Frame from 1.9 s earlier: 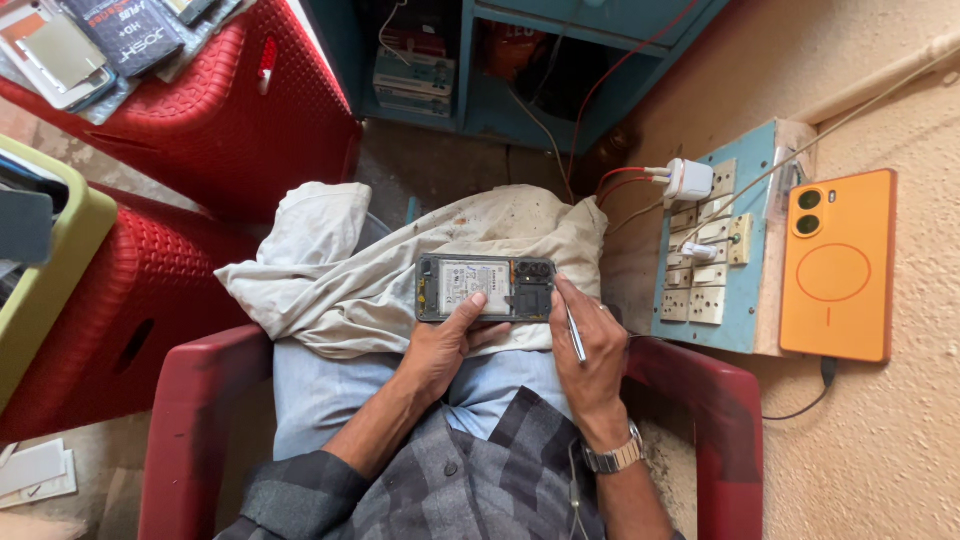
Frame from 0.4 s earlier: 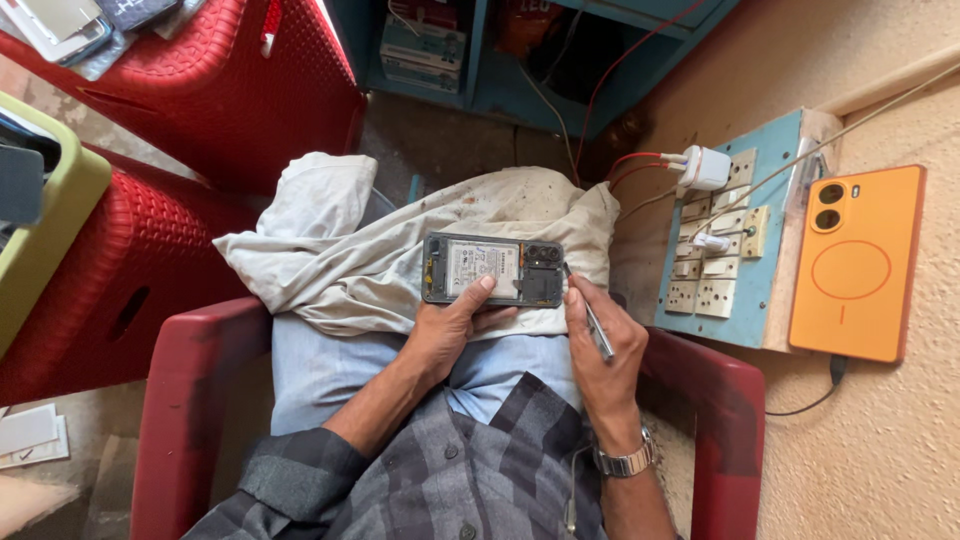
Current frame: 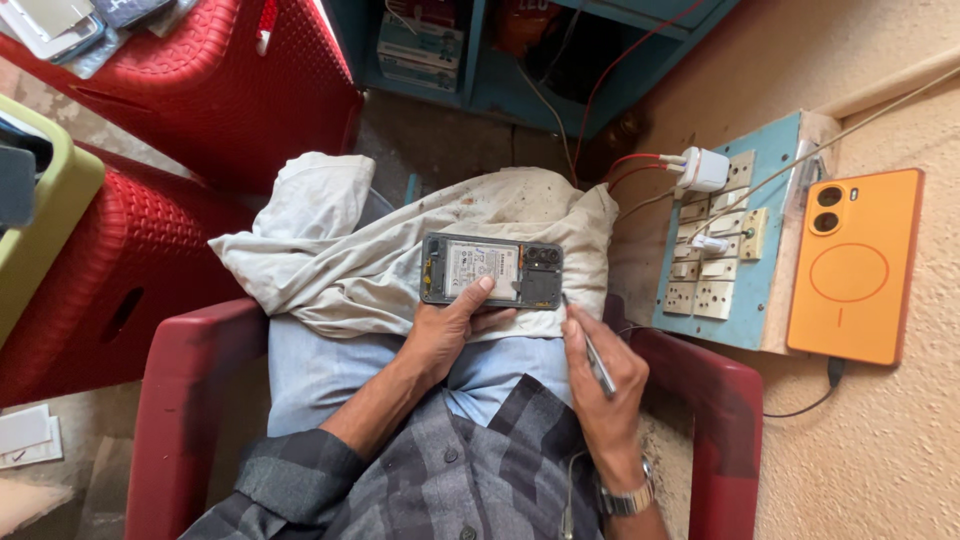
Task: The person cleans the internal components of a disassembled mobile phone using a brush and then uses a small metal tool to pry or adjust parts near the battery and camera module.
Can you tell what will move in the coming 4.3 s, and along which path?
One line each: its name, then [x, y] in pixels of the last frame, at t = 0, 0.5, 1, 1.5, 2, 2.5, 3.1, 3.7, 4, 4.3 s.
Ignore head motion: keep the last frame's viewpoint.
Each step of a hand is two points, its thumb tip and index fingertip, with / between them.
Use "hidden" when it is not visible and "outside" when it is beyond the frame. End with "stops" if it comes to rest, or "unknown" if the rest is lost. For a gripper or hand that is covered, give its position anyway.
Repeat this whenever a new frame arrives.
slim metal pry tool: [594, 357] [592, 342] [591, 313] [594, 315] [593, 313] [588, 317] [585, 315] [535, 307] [558, 301] [536, 281]
right hand: [572, 322]/[573, 302] [571, 305]/[572, 286] [569, 278]/[572, 259] [570, 278]/[574, 259] [570, 278]/[572, 259] [570, 280]/[570, 261] [562, 275]/[562, 258] [509, 281]/[508, 257] [528, 280]/[524, 256] [505, 266]/[497, 243]

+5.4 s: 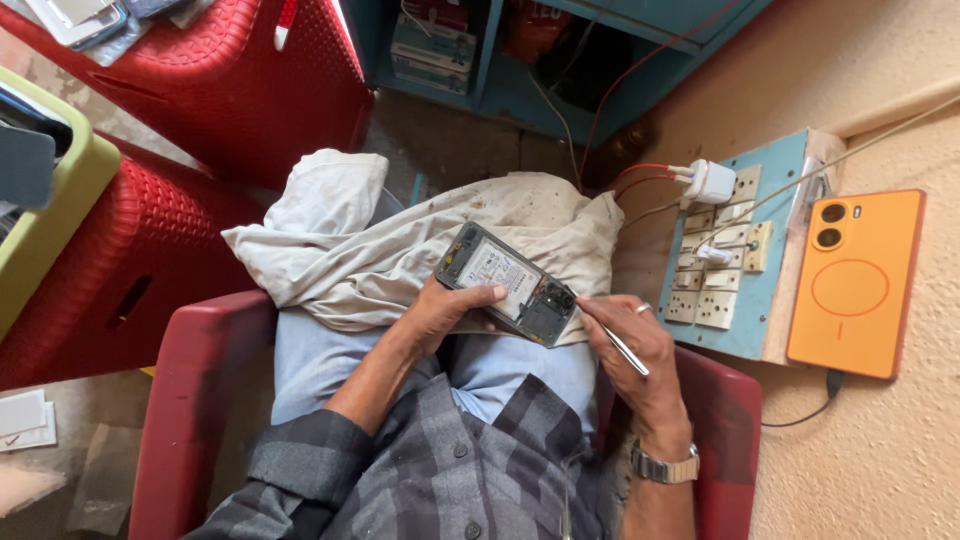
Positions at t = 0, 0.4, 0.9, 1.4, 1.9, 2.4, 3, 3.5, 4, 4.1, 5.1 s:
opened smartphone with exposed battery: [507, 282] [505, 285] [505, 280] [492, 274] [494, 275] [506, 278] [517, 283] [493, 270] [502, 274] [511, 280] [481, 270]
slim metal pry tool: [618, 343] [566, 302] [611, 330] [534, 271] [532, 278] [555, 308] [612, 352] [512, 292] [540, 302] [579, 322] [516, 279]
right hand: [582, 316]/[578, 296] [536, 283]/[532, 262] [572, 305]/[569, 285] [498, 255]/[491, 235] [499, 258]/[493, 238] [532, 281]/[529, 260] [594, 320]/[597, 304] [496, 269]/[501, 245] [521, 273]/[520, 252] [562, 293]/[562, 275] [487, 253]/[481, 236]

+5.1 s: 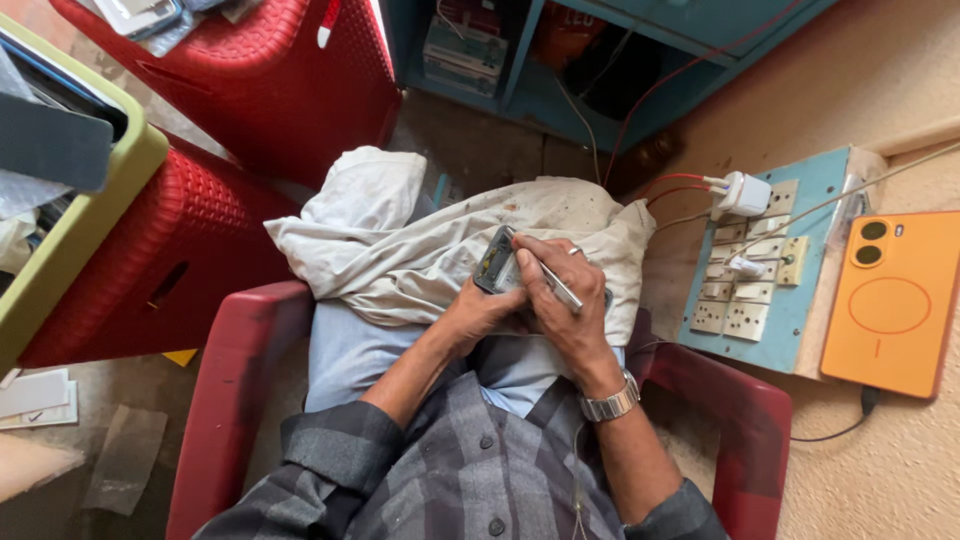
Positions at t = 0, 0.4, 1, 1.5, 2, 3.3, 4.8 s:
opened smartphone with exposed battery: [510, 270] [517, 272] [525, 271] [546, 289] [540, 286] [519, 243] [466, 200]
slim metal pry tool: [552, 280] [564, 286] [594, 289] [699, 357] [596, 282] [941, 147] hidden
blue and white toothbrush: hidden hidden hidden hidden hidden outside [561, 212]
left hand: [527, 290]/[525, 273] [533, 290]/[532, 276] [534, 292]/[531, 277] [538, 298]/[538, 286] [534, 291]/[531, 275] [480, 275]/[482, 227] [428, 191]/[499, 179]
right hand: [525, 253]/[519, 236] [538, 263]/[536, 243] [549, 267]/[547, 246] [629, 321]/[631, 307] [527, 258]/[526, 236] [797, 185]/[768, 169] [572, 252]/[553, 257]

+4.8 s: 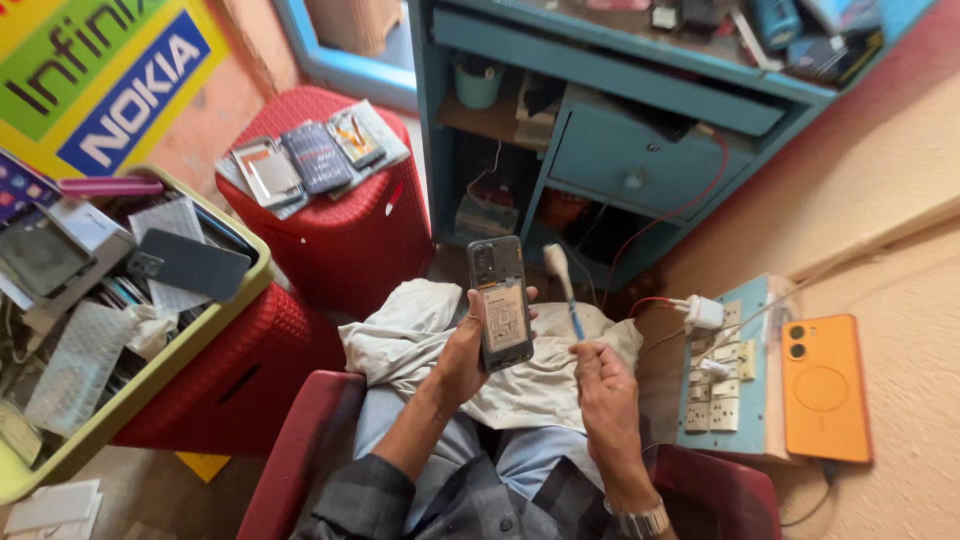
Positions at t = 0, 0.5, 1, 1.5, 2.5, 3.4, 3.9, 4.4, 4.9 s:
opened smartphone with exposed battery: [499, 301] [492, 287] [440, 248] [450, 260] [470, 309] [447, 289] [455, 298] [445, 300] [453, 306]
blue and white toothbrush: [573, 312] [491, 319] [501, 396] [510, 364] [524, 346] [534, 334] [540, 328] [479, 399] [490, 374]
left hand: [473, 293]/[524, 288] [450, 279]/[523, 277] [394, 244]/[461, 221] [402, 257]/[470, 233] [434, 296]/[492, 284] [404, 274]/[454, 250] [416, 285]/[468, 265] [401, 291]/[457, 268] [401, 291]/[463, 268]
right hand: [581, 347]/[566, 352] [520, 351]/[515, 359] [533, 408]/[530, 406] [545, 372]/[535, 379] [540, 362]/[544, 382] [552, 387]/[545, 400] [558, 358]/[551, 380] [510, 423]/[522, 442] [510, 392]/[514, 408]

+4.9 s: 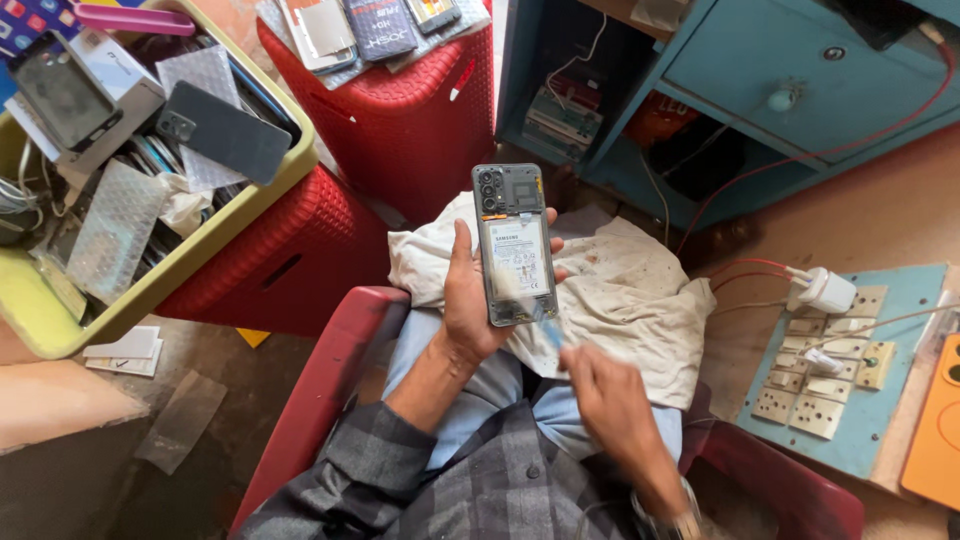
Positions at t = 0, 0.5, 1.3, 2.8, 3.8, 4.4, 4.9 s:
opened smartphone with exposed battery: [514, 245] [492, 228] [483, 221] [502, 241] [530, 274] [529, 293] [524, 285]
blue and white toothbrush: [552, 333] [590, 363] [550, 342] [584, 362] [641, 297] outside outside
left hand: [455, 219]/[532, 200] [440, 208]/[503, 184] [426, 205]/[492, 179] [451, 220]/[522, 194] [476, 240]/[554, 229] [513, 273]/[539, 275] [500, 253]/[510, 253]
right hand: [566, 351]/[566, 368] [605, 395]/[602, 418] [593, 362]/[585, 378] [603, 388]/[597, 403] [655, 335]/[629, 358] outside/[954, 95] outside

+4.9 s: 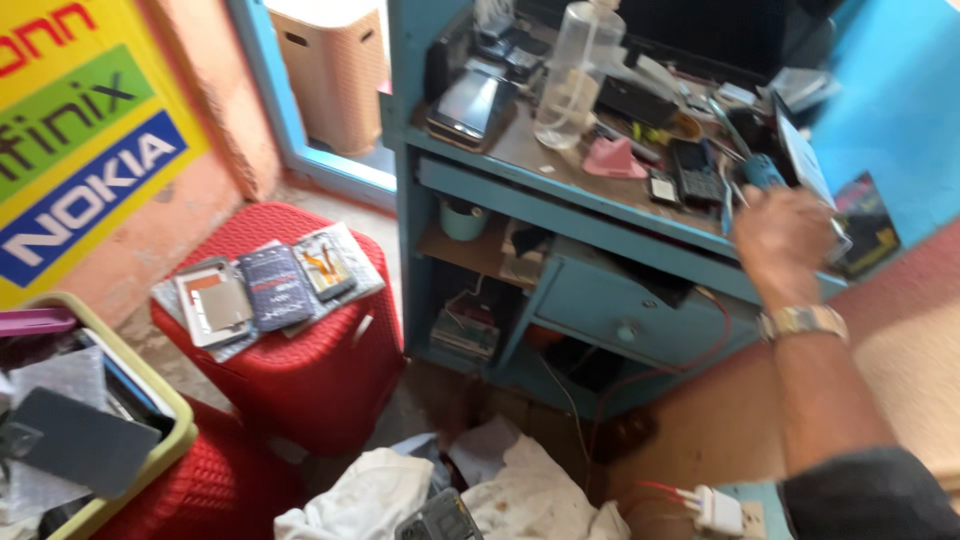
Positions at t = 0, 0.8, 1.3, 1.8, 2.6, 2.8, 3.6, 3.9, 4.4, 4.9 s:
opened smartphone with exposed battery: [439, 525] [486, 511] outside outside outside stops
slim metal pry tool: [729, 286] [718, 382] outside outside outside outside outside outside outside outside
blue and white toothbrush: [727, 207] [721, 186] hidden hidden hidden hidden hidden hidden hidden hidden
left hand: [411, 492]/[424, 485] [441, 512]/[448, 491] outside outside outside outside outside outside outside outside
right hand: [746, 198]/[763, 208] [720, 419]/[698, 390] outside outside outside outside outside outside outside outside

